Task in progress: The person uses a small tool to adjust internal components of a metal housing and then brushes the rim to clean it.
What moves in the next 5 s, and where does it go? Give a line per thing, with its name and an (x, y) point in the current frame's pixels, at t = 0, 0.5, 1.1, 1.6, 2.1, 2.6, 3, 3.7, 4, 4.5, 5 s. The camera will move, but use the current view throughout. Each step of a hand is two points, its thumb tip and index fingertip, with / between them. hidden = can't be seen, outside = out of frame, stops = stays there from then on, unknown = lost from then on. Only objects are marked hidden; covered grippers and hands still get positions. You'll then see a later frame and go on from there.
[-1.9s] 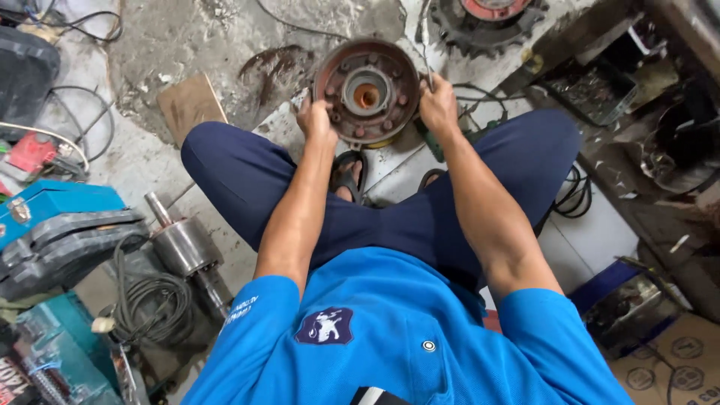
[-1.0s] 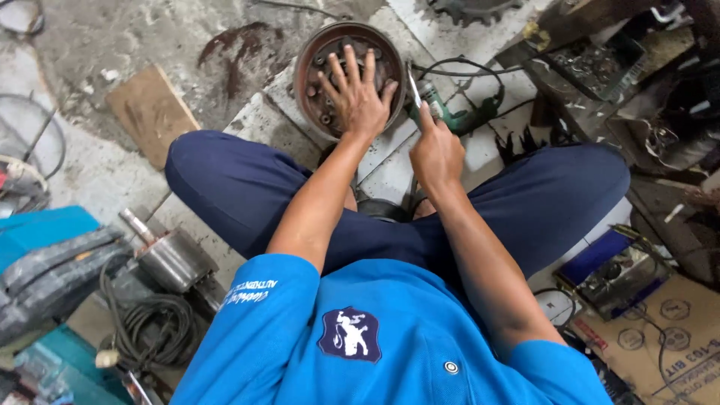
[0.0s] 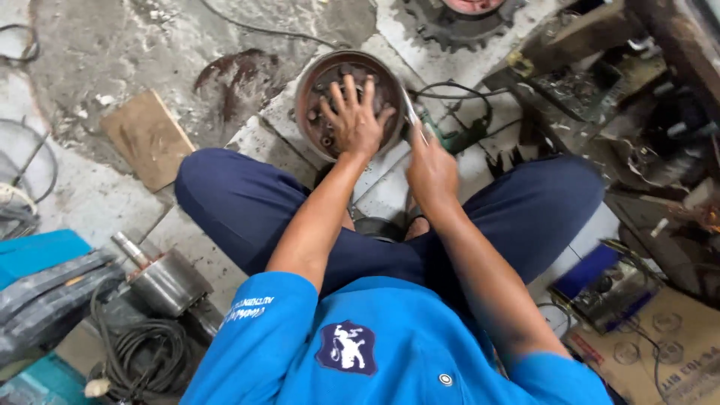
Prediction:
small slim metal hand tool: (412, 116) (414, 122) (426, 138) (414, 144) (421, 125) (391, 94) (394, 105) (403, 102) (397, 93) (410, 94) (405, 100)
left hand: (394, 111)/(370, 80) (396, 112)/(372, 83) (392, 112)/(371, 82) (386, 108)/(369, 76) (358, 96)/(361, 76) (359, 94)/(358, 92) (359, 90)/(358, 92) (357, 87)/(358, 90) (355, 89)/(356, 92) (364, 92)/(360, 91) (361, 88)/(360, 91)
right hand: (421, 155)/(418, 121) (423, 166)/(422, 136) (443, 180)/(434, 153) (420, 169)/(418, 156) (434, 166)/(431, 138) (409, 108)/(413, 114) (411, 113)/(420, 122) (411, 114)/(404, 113) (409, 105)/(400, 97) (439, 112)/(427, 111) (423, 111)/(423, 121)

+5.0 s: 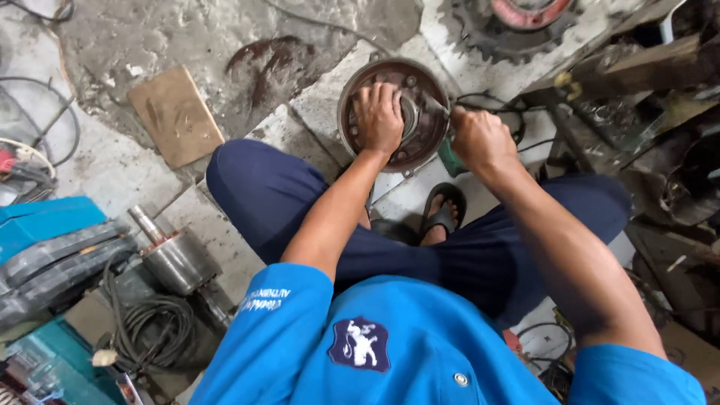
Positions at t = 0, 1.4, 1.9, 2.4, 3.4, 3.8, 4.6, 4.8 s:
small slim metal hand tool: (441, 108) (447, 96) (442, 108) (440, 100) (438, 112) (427, 106) (439, 117) (439, 127)
right hand: (460, 122)/(456, 131) (466, 108)/(456, 112) (456, 120)/(450, 122) (451, 114)/(449, 115) (446, 117)/(458, 128) (434, 124)/(438, 110) (447, 149)/(452, 127) (445, 149)/(450, 128)

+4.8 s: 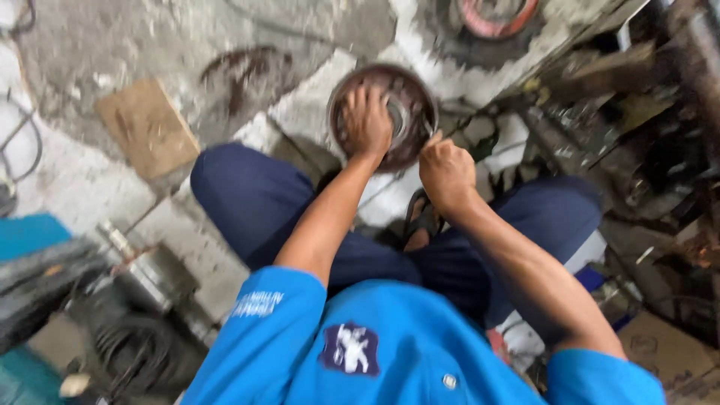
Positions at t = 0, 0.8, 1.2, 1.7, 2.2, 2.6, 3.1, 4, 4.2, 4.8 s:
small slim metal hand tool: (431, 130) (431, 124) (426, 127) (439, 119) (438, 120) (439, 120) (444, 93) (421, 124) (420, 139) (437, 130)
left hand: (386, 92)/(381, 100) (393, 87)/(386, 88) (391, 85)/(384, 87) (391, 84)/(385, 85) (392, 86)/(385, 86) (391, 81)/(380, 84) (394, 85)/(387, 86) (387, 84)/(384, 84) (387, 85)/(384, 83) (400, 105)/(390, 75)
right hand: (437, 152)/(442, 131) (446, 150)/(437, 141) (437, 145)/(432, 143) (446, 136)/(442, 139) (459, 132)/(459, 143) (455, 133)/(458, 140) (459, 103)/(466, 114) (433, 149)/(437, 123) (438, 165)/(436, 139) (458, 150)/(458, 141)

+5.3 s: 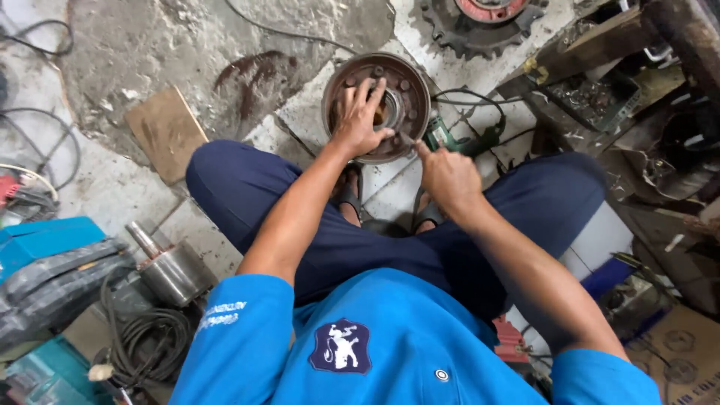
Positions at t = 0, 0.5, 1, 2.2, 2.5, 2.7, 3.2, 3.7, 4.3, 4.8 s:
round rust-brown metal housing: (376, 108) (375, 117) (381, 115) stops
small slim metal hand tool: (409, 141) (421, 122) (429, 119) (418, 95) (450, 104) (428, 120) (424, 107) (418, 134) (404, 102) (416, 99)
left hand: (391, 132)/(381, 81) (402, 131)/(370, 90) (407, 136)/(374, 89) (410, 137)/(374, 97) (408, 145)/(377, 98) (405, 143)/(378, 96) (403, 140)/(379, 93) (405, 142)/(380, 94) (405, 143)/(379, 96) (406, 149)/(382, 97)
right hand: (424, 155)/(422, 154) (439, 152)/(430, 129) (433, 142)/(426, 120) (437, 122)/(430, 96) (472, 134)/(460, 108) (454, 144)/(438, 121) (440, 117)/(446, 118) (437, 148)/(433, 135) (411, 112)/(416, 106) (425, 102)/(436, 110)

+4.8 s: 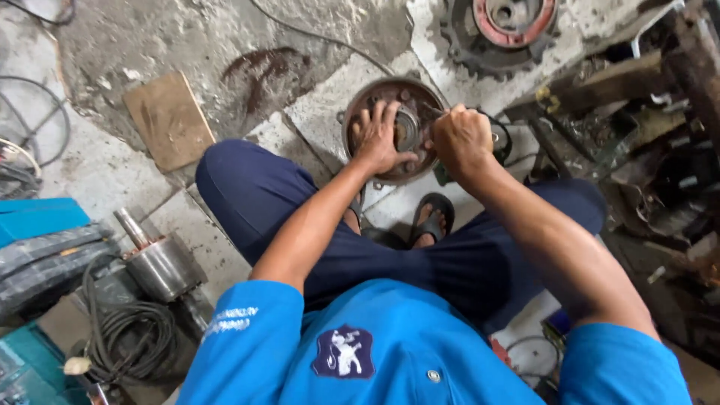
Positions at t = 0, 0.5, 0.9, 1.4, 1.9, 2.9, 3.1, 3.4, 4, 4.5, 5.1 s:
small slim metal hand tool: (434, 111) (422, 100) (434, 137) (426, 123) (427, 151) (462, 129) (462, 128) (464, 105) (492, 100) (479, 121) (434, 148)
left hand: (417, 160)/(399, 105) (420, 159)/(401, 108) (416, 161)/(397, 110) (415, 162)/(397, 106) (414, 156)/(398, 104) (362, 90)/(357, 115) (358, 92)/(352, 120) (348, 102)/(340, 125) (406, 139)/(394, 80) (412, 158)/(396, 95) (413, 159)/(400, 113)
right hand: (443, 116)/(452, 125) (435, 111)/(443, 109) (452, 152)/(453, 144) (442, 143)/(435, 121) (444, 167)/(443, 157) (449, 143)/(449, 153) (449, 141)/(447, 147) (451, 127)/(446, 124) (489, 125)/(493, 104) (487, 149)/(485, 124) (444, 157)/(445, 167)

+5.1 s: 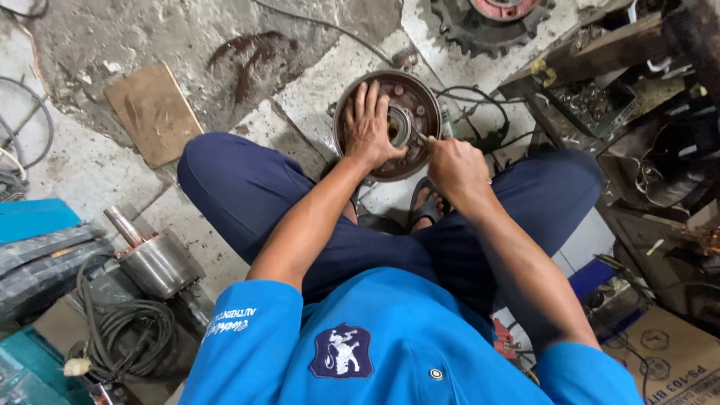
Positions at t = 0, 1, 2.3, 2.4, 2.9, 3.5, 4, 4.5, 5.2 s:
small slim metal hand tool: (422, 136) (411, 113) (415, 116) (413, 116) (416, 115) (424, 136) (404, 107) (378, 102) (382, 104)
left hand: (402, 147)/(386, 100) (399, 158)/(388, 108) (401, 158)/(390, 109) (401, 157)/(389, 109) (402, 154)/(391, 107) (402, 151)/(389, 105) (403, 156)/(375, 111) stops
right hand: (432, 145)/(435, 154) (426, 124)/(424, 122) (423, 129)/(424, 108) (424, 125)/(430, 123) (433, 136)/(426, 120) (442, 157)/(431, 139) (433, 138)/(414, 115) (407, 114)/(391, 98) (411, 118)/(395, 102)

